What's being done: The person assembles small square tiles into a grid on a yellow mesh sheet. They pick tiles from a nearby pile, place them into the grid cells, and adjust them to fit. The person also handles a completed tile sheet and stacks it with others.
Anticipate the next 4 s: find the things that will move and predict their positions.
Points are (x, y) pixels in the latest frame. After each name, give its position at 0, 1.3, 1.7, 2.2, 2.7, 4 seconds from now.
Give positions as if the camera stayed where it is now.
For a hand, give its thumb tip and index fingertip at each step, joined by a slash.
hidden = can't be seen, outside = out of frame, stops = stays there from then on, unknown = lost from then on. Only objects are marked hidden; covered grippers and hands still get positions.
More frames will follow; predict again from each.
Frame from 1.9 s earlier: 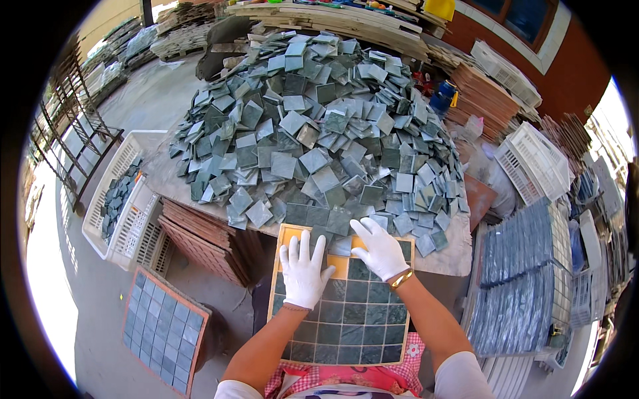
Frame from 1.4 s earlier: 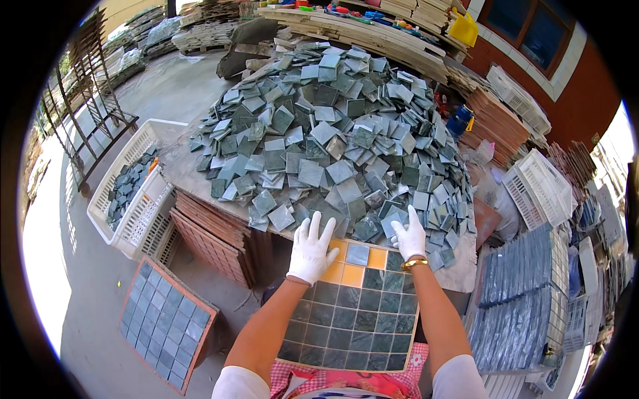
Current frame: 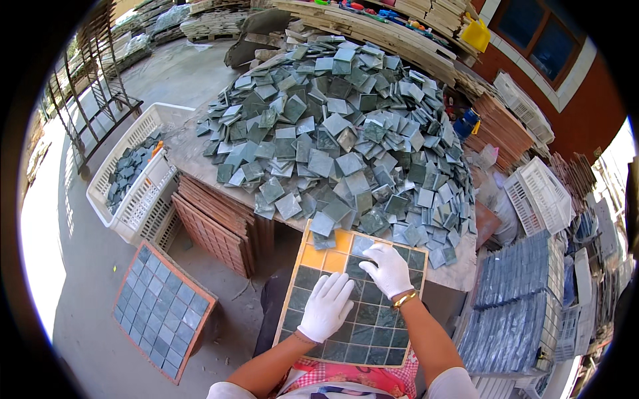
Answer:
light blue-grey square tile: (363, 247) (378, 251) hidden hidden hidden hidden
grey-green square tile: (323, 223) (323, 223) (334, 237) (348, 254) (338, 265) hidden
left hand: (350, 304)/(351, 282) (361, 299)/(357, 272) (336, 252)/(320, 226) (320, 227)/(309, 214) (288, 292)/(283, 273) (310, 260)/(311, 246)
right hand: (363, 266)/(365, 250) (373, 254)/(376, 247) (326, 221)/(341, 202) (357, 243)/(350, 243) (344, 275)/(346, 263) (322, 267)/(324, 248)

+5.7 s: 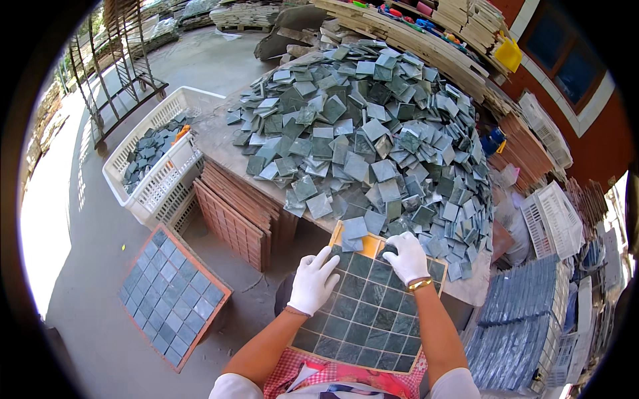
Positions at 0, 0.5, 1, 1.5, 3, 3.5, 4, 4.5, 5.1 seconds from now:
grey square stone tile: (332, 253) (228, 167) hidden hidden hidden hidden hidden hidden hidden
blue-grey square tile: (354, 227) (354, 227) (355, 232) (392, 251) hidden hidden hidden hidden (409, 262)
blue-grey square tile: (351, 243) (351, 243) (351, 243) (354, 241) hidden hidden hidden (368, 245) (368, 245)
blue-grey square tile: (374, 221) (374, 221) (374, 221) (374, 221) (376, 236) (370, 248) (377, 250) (385, 253) (385, 253)
left hand: (335, 278)/(336, 258) (222, 175)/(221, 162) (335, 260)/(336, 249) (352, 254)/(350, 236) (356, 258)/(361, 240) (358, 264)/(351, 235) (374, 282)/(373, 245) (361, 288)/(357, 252) (345, 322)/(347, 290)
right hand: (386, 255)/(390, 244) (388, 255)/(386, 247) (357, 242)/(355, 223) (399, 246)/(396, 239) (372, 245)/(383, 235) (366, 258)/(368, 240) (373, 281)/(388, 257) (368, 267)/(387, 247) (354, 325)/(368, 298)

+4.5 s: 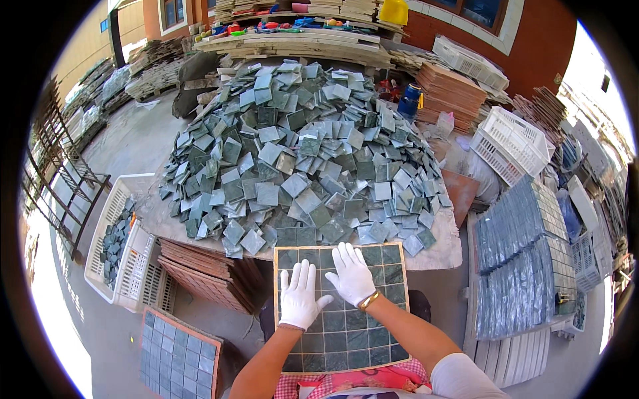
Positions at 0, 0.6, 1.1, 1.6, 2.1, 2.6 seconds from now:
left hand: (330, 297)/(311, 266) (328, 332)/(315, 303) (321, 344)/(338, 333) (326, 290)/(330, 288) (306, 261)/(308, 270) (348, 302)/(349, 302)
right hand: (328, 275)/(337, 249) (338, 332)/(339, 304) (369, 330)/(361, 332) (349, 299)/(332, 289) (345, 308)/(330, 291) (353, 328)/(352, 305)

